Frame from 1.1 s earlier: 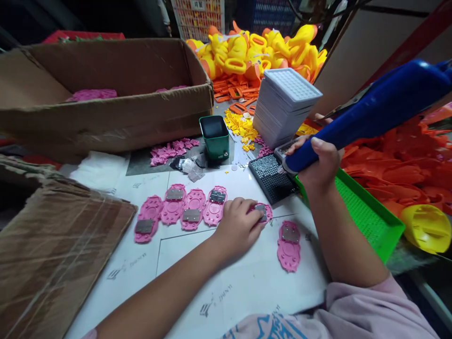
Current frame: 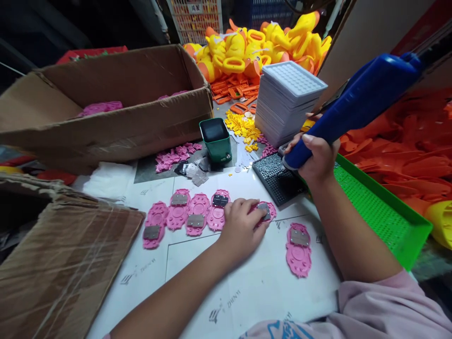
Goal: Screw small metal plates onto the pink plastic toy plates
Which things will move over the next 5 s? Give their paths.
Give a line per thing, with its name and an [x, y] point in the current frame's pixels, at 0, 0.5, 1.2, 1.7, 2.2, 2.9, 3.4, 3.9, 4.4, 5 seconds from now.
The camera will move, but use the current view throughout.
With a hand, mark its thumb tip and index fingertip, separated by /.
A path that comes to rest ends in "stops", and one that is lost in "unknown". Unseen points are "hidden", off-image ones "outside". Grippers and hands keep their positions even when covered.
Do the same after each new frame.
blue electric screwdriver: [355, 108] [363, 143] [347, 155] [338, 163] [324, 164] [368, 98] [364, 101] [355, 105] [370, 120] [340, 172]
pink toy plate with metal cover: [264, 212] [264, 211] [265, 211] [266, 210] [265, 211] [267, 222] [266, 222] [264, 215] [267, 219] [268, 219]
left hand: [265, 221]/[267, 216] [267, 222]/[266, 217] [268, 222]/[267, 217] [268, 221]/[267, 217] [269, 221]/[269, 216] [272, 239]/[274, 215] [265, 244]/[277, 221] [272, 238]/[270, 209] [273, 242]/[270, 208] [277, 245]/[270, 210]
right hand: [304, 134]/[305, 141] [324, 168]/[315, 143] [307, 182]/[303, 152] [308, 183]/[300, 150] [289, 193]/[287, 166] [317, 130]/[317, 132] [310, 131]/[308, 138] [307, 133]/[311, 137] [338, 134]/[332, 115] [320, 191]/[311, 157]

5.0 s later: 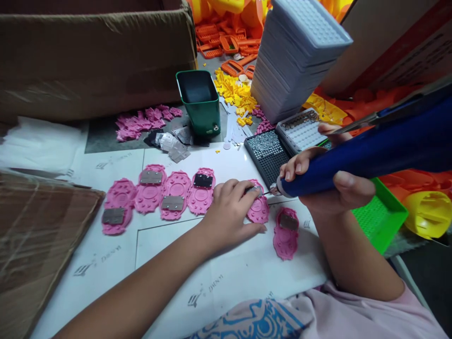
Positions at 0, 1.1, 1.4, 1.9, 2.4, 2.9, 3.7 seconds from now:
blue electric screwdriver: [371, 153] [402, 162] [406, 184] [376, 173] [407, 157] [378, 162] [402, 159]
pink toy plate with metal cover: [256, 202] [257, 201] [254, 203] [243, 192] [171, 187] hidden hidden
pink toy plate with metal cover: [118, 206] [118, 206] [118, 206] [118, 206] [118, 206] [118, 206] [155, 190]
left hand: [264, 229]/[260, 194] [263, 225]/[260, 192] [262, 224]/[262, 194] [255, 220]/[252, 199] [178, 200]/[173, 160] [222, 199]/[212, 167] [143, 182]/[147, 169]
right hand: [338, 177]/[328, 130] [407, 173]/[397, 107] [375, 204]/[360, 156] [358, 184]/[354, 150] [354, 176]/[358, 147] [354, 174]/[358, 142] [357, 174]/[361, 145]

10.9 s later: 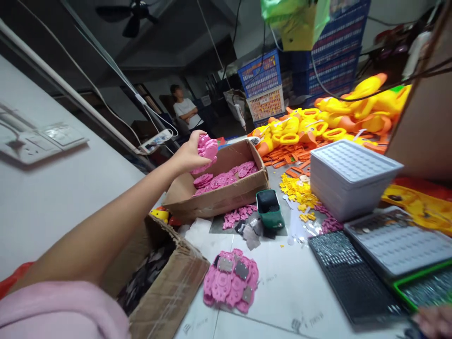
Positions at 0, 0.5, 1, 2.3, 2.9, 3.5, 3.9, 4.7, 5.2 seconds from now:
handful of pink toy plates: [206, 153] [305, 310] [306, 323] outside outside outside hidden hidden hidden
left hand: [211, 162]/[205, 137] [296, 334]/[339, 335] outside outside outside outside/[333, 336] outside/[270, 318] outside outside

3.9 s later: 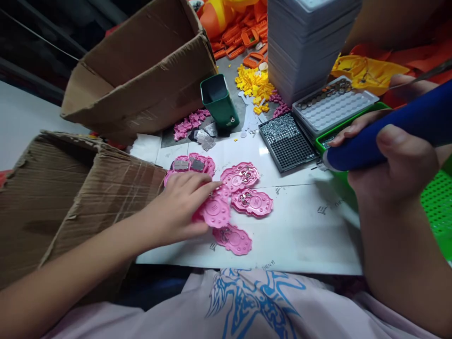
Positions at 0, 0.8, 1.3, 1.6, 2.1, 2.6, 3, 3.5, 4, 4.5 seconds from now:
blue electric screwdriver: [392, 134] hidden hidden [389, 134] [389, 131] [400, 128] [402, 127] [407, 125] stops
pink toy plate: [214, 209] [288, 248] [296, 245] stops
pink toy plate: [239, 176] [239, 176] [239, 176] [243, 175] [225, 155] [238, 151] [240, 152] [235, 152] stops
left hand: [206, 218]/[220, 187] [285, 263]/[271, 225] [272, 218]/[265, 187] [245, 187]/[242, 167] [232, 165]/[224, 145] [239, 159]/[237, 146] [241, 143]/[241, 144] [243, 141]/[241, 145] [232, 134]/[234, 134] [237, 143]/[240, 145]

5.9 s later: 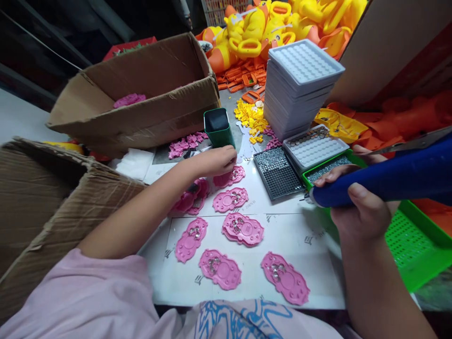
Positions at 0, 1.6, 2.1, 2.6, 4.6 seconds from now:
blue electric screwdriver: [385, 179] hidden hidden [424, 124] hidden
pink toy plate: [191, 239] [191, 239] [191, 239] [191, 239] [215, 228]
pink toy plate: [243, 229] hidden hidden [273, 223] [291, 228]

